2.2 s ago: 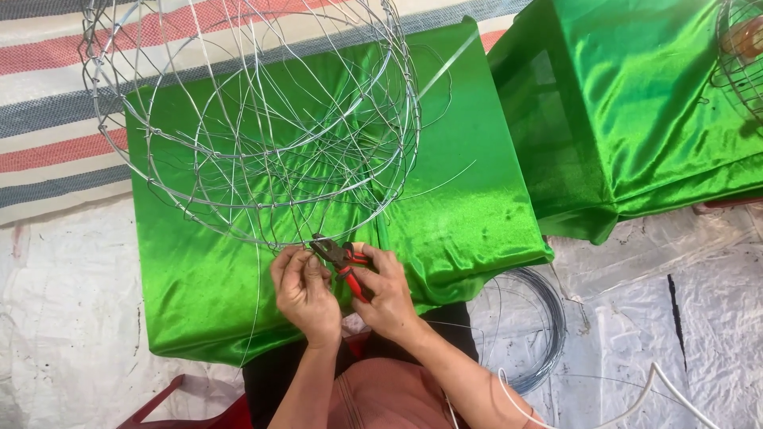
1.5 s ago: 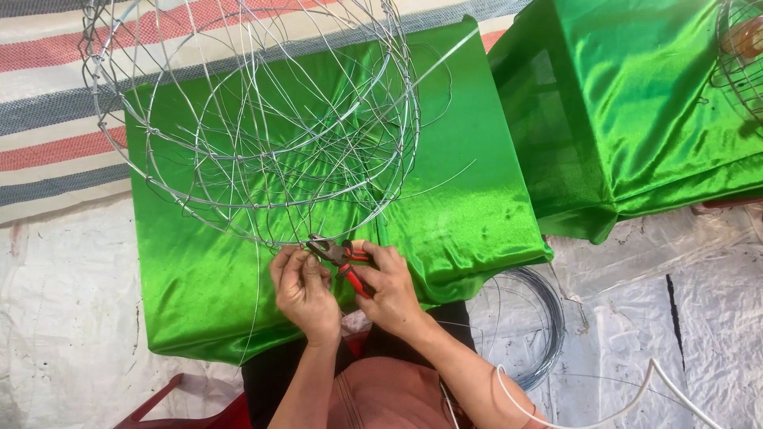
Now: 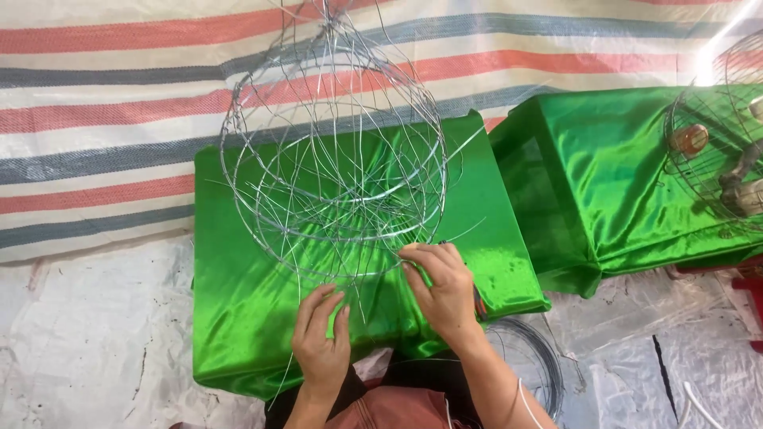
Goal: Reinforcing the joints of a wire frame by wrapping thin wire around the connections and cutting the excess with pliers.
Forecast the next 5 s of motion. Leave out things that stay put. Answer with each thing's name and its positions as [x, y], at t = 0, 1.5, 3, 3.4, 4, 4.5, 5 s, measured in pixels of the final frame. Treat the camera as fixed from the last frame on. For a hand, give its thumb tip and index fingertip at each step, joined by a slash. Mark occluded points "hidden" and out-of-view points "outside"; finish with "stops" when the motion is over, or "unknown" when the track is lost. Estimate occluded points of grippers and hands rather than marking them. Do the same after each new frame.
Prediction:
left hand: [345, 307]/[342, 294] [384, 275]/[381, 274] [384, 275]/[379, 270] [384, 276]/[377, 273] [379, 275]/[377, 265] [380, 272]/[375, 262] [379, 266]/[375, 259]
right hand: [404, 263]/[401, 253] [395, 209]/[379, 186] [465, 146]/[452, 149] [431, 186]/[414, 169] [412, 221]/[424, 198] [398, 236]/[413, 234] [421, 320]/[409, 318]

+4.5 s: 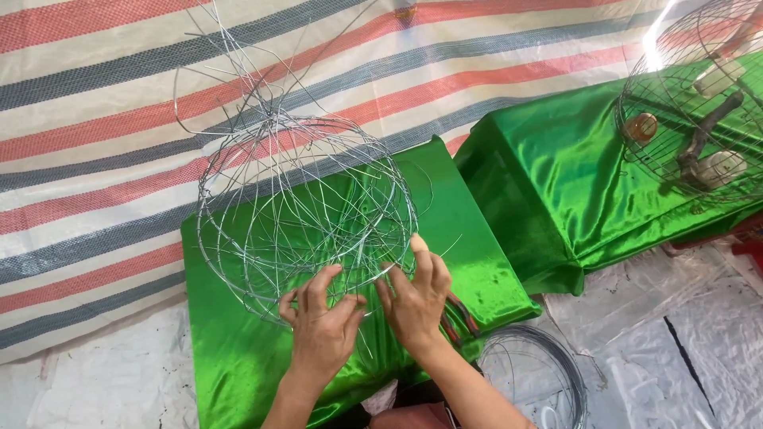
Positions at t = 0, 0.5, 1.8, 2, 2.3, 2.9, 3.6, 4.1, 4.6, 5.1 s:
round wire frame: [306, 214] [308, 216] [303, 219] [304, 219] [304, 221] [305, 224] [300, 224] stops
left hand: [365, 312]/[358, 303] [364, 305]/[358, 299] [357, 302]/[351, 284] [357, 303]/[345, 294] [356, 299]/[344, 294] [355, 300]/[346, 290] [329, 304]/[352, 279] [355, 302]/[343, 296] [353, 301]/[339, 295] [335, 298]/[339, 280]
right hand: [375, 274]/[389, 269] [416, 349]/[404, 350] [400, 386]/[412, 389] outside [425, 402]/[398, 361] [372, 405]/[366, 406] [351, 277]/[344, 300] [321, 259]/[309, 222] [319, 220]/[308, 208] [405, 286]/[403, 277]

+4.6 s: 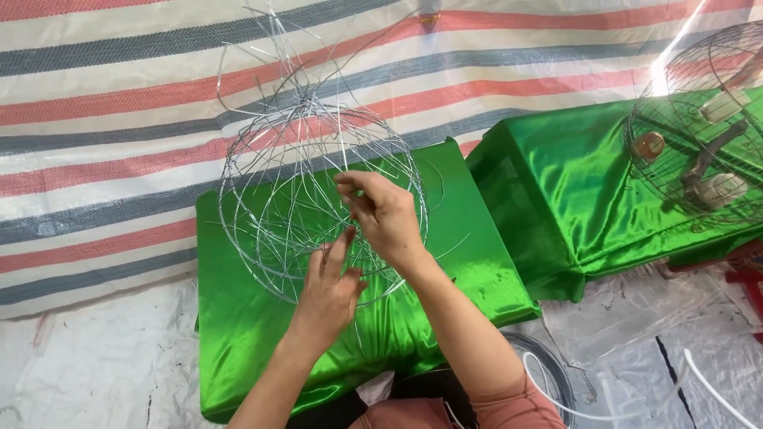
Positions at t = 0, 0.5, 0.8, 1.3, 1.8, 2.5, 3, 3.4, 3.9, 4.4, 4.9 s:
red-handled pliers: hidden hidden [445, 284] [462, 281] [437, 287] [407, 262] [404, 259] [465, 242] [459, 266] [465, 273] [465, 273]
left hand: [368, 279]/[354, 273] [352, 273]/[357, 255] [363, 268]/[355, 256] [353, 264]/[346, 247] [348, 276]/[346, 261] [366, 267]/[359, 253] [361, 256]/[360, 250] [364, 256]/[363, 251] [335, 270]/[331, 257] [354, 271]/[351, 261] [384, 320]/[356, 289]
right hand: [346, 194]/[337, 181] [418, 269]/[416, 261] [439, 310]/[457, 301] [471, 307]/[470, 304] [450, 309]/[440, 292] [429, 265]/[411, 254] [407, 261]/[420, 255] [473, 260]/[476, 248] [459, 289]/[465, 269] [382, 263]/[375, 255] [380, 266]/[365, 266]

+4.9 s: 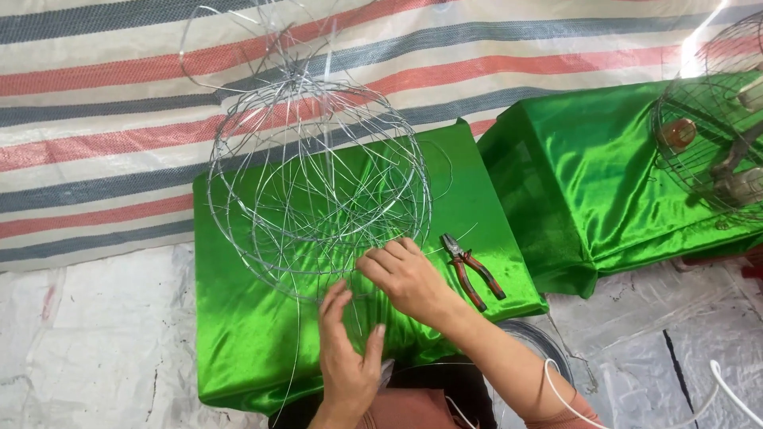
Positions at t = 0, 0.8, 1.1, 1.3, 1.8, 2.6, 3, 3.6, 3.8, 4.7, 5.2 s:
left hand: [379, 324]/[350, 289] [368, 315]/[334, 286] [331, 323]/[323, 303] [339, 340]/[341, 326] [368, 329]/[348, 298] [377, 332]/[361, 291] [316, 306]/[320, 288] [344, 296]/[343, 273] [373, 257]/[362, 238] [369, 255]/[366, 255] [363, 259]/[360, 255]
right hand: [378, 263]/[362, 263] [370, 266]/[361, 267] [386, 264]/[360, 262] [380, 282]/[375, 277] [367, 288]/[362, 292] [368, 287]/[372, 293] [374, 295]/[369, 290] [381, 291]/[373, 271] [363, 282]/[363, 262] [397, 228]/[386, 218] [344, 181]/[340, 173]

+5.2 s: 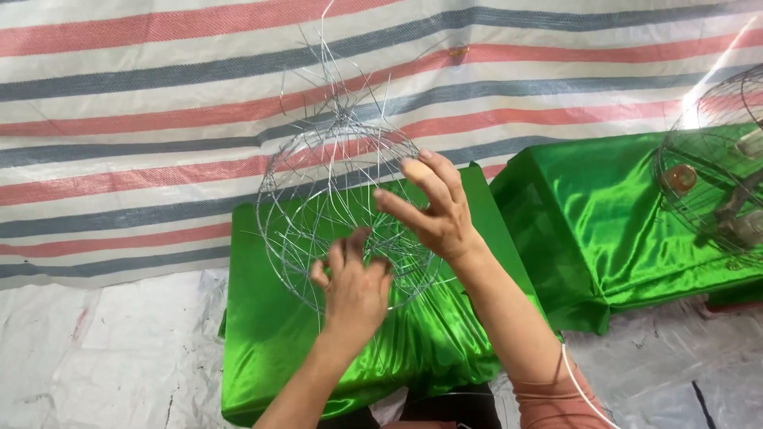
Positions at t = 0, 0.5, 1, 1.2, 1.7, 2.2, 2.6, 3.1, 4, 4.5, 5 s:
left hand: [388, 273]/[385, 269] [398, 222]/[403, 236] [384, 262]/[378, 239] [382, 257]/[370, 256] [382, 247]/[366, 255] [382, 253]/[362, 238] [383, 252]/[383, 230] [383, 251]/[374, 223] [378, 251]/[369, 224] [380, 309]/[381, 240] [387, 279]/[367, 273]
right hand: [378, 200]/[377, 191] [383, 173]/[390, 162] [384, 214]/[390, 200] [383, 227]/[377, 226] [387, 217]/[374, 228] [372, 209]/[362, 204] [379, 219]/[366, 205] [390, 268]/[401, 256] [399, 277]/[399, 283] [414, 304]/[418, 311] [414, 314]/[423, 322]

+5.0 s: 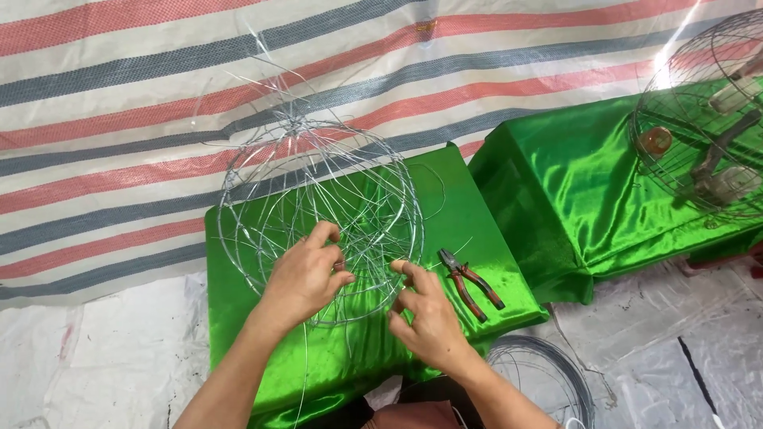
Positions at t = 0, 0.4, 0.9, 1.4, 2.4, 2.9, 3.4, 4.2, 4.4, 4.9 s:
round wire frame: [322, 218] [318, 222] [313, 221] [308, 221] [310, 223] [311, 231] [310, 230] [321, 229] [319, 231] [314, 229]
left hand: [358, 279]/[338, 274] [355, 273]/[335, 274] [354, 270]/[338, 269] [358, 268]/[338, 272] [354, 272]/[346, 248] [346, 280]/[341, 299] [359, 285]/[351, 270] [344, 292]/[348, 272] [354, 291]/[353, 278] [325, 289]/[300, 268]
right hand: [390, 311]/[400, 318] [373, 303]/[368, 282] [384, 318]/[375, 330] [412, 322]/[403, 349] [385, 289]/[368, 297] [404, 288]/[387, 297] [407, 290]/[383, 302] [315, 244]/[301, 277] [321, 190]/[299, 209] [346, 257]/[340, 209]

